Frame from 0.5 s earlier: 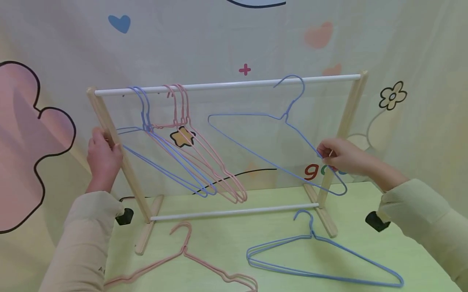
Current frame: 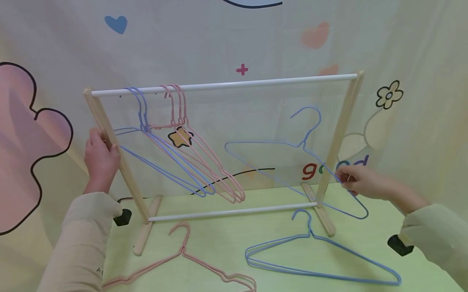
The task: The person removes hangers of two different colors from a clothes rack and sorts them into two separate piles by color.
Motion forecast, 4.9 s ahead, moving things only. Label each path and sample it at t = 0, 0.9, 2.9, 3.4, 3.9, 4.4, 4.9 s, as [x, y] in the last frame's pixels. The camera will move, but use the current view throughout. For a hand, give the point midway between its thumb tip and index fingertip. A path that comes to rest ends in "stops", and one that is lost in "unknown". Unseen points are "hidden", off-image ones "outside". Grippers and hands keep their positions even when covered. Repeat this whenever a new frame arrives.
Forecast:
blue wire hanger: [299, 162] [314, 212] [314, 247] [315, 251] stops
right hand: [336, 183] [348, 220] [346, 240] [350, 244] [348, 240] [319, 216] [264, 179]

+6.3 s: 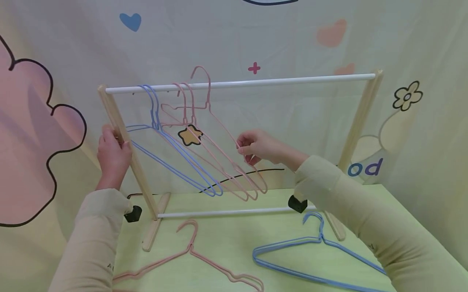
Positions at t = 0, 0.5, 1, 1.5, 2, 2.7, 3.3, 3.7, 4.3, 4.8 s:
pink wire hanger: [212, 131] [250, 134] [282, 147] [285, 179] [268, 203] [226, 234] [196, 261] [192, 266] [191, 270] [192, 271]
right hand: [241, 151] [282, 152] [314, 167] [317, 192] [302, 212] [264, 236] [239, 253] [235, 257] [232, 260] [236, 229]

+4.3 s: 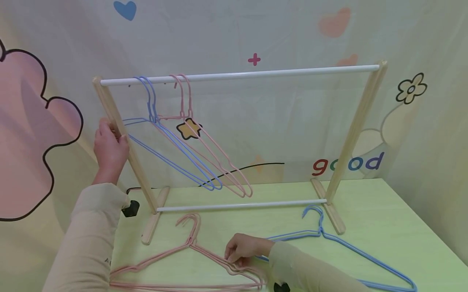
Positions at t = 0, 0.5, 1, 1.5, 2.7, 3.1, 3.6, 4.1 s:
pink wire hanger: [199, 139] [199, 139] [199, 139] [199, 139] [217, 125] [248, 125] [273, 134] [264, 176]
right hand: [231, 253] [235, 224] [247, 174] [231, 152] [249, 144] [285, 145] [307, 159] [299, 190]

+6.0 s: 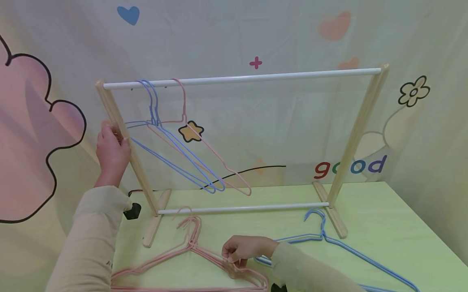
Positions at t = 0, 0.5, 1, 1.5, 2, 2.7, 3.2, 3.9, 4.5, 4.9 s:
pink wire hanger: [192, 142] [192, 142] [192, 142] [192, 142] [192, 142] [192, 142] [192, 142] [192, 142] [191, 136] [204, 130]
right hand: [233, 254] [232, 254] [236, 245] [245, 206] [248, 177] [239, 160] [230, 153] [216, 157] [220, 153] [234, 149]

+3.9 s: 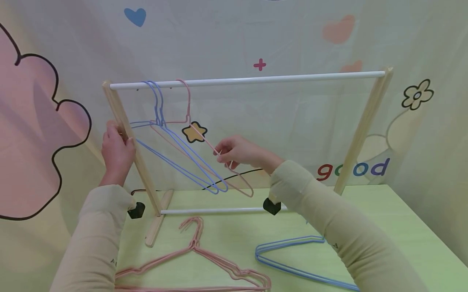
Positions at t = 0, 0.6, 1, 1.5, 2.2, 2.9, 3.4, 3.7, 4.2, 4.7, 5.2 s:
pink wire hanger: [195, 143] [195, 136] [208, 130] [229, 130] [239, 158] [239, 182] [230, 203] [221, 216] [203, 239] [193, 256] [191, 262]
right hand: [220, 158] [224, 154] [237, 149] [259, 151] [273, 172] [271, 190] [263, 205] [256, 213] [242, 229] [230, 243] [227, 250]

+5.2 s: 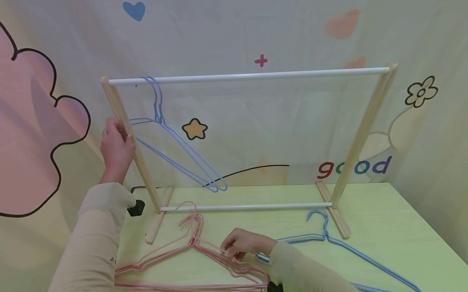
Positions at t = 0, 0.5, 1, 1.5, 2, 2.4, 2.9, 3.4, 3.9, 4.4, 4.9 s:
blue wire hanger: [170, 140] [170, 140] [170, 140] [170, 140] [170, 140] [170, 140] [170, 140] [170, 140] [170, 140] [169, 138] [175, 125]
right hand: [227, 248] [228, 250] [231, 244] [236, 223] [237, 197] [235, 176] [227, 160] [215, 160] [208, 164] [209, 161] [216, 155]

